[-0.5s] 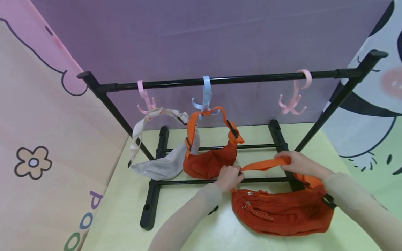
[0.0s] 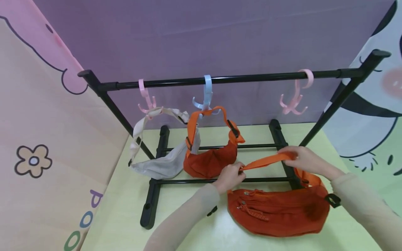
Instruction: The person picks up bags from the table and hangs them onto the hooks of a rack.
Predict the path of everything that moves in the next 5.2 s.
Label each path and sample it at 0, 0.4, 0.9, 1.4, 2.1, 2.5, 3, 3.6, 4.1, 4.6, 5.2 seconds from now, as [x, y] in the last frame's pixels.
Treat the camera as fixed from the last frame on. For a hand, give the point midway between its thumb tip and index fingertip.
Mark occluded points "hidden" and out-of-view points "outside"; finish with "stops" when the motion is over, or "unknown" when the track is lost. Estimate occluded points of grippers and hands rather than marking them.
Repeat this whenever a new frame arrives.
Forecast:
orange waist bag: [279, 211] [272, 208] [269, 200] [271, 192] [278, 178] [277, 173] [276, 167] stops
left hand: [245, 170] [249, 170] [253, 170] [257, 163] [264, 134] [267, 119] [268, 106] [267, 102] [267, 106] [267, 110] [269, 119]
right hand: [282, 157] [285, 154] [290, 149] [297, 140] [314, 117] [318, 108] [318, 101] [316, 102] [314, 105] [312, 107] [307, 109]

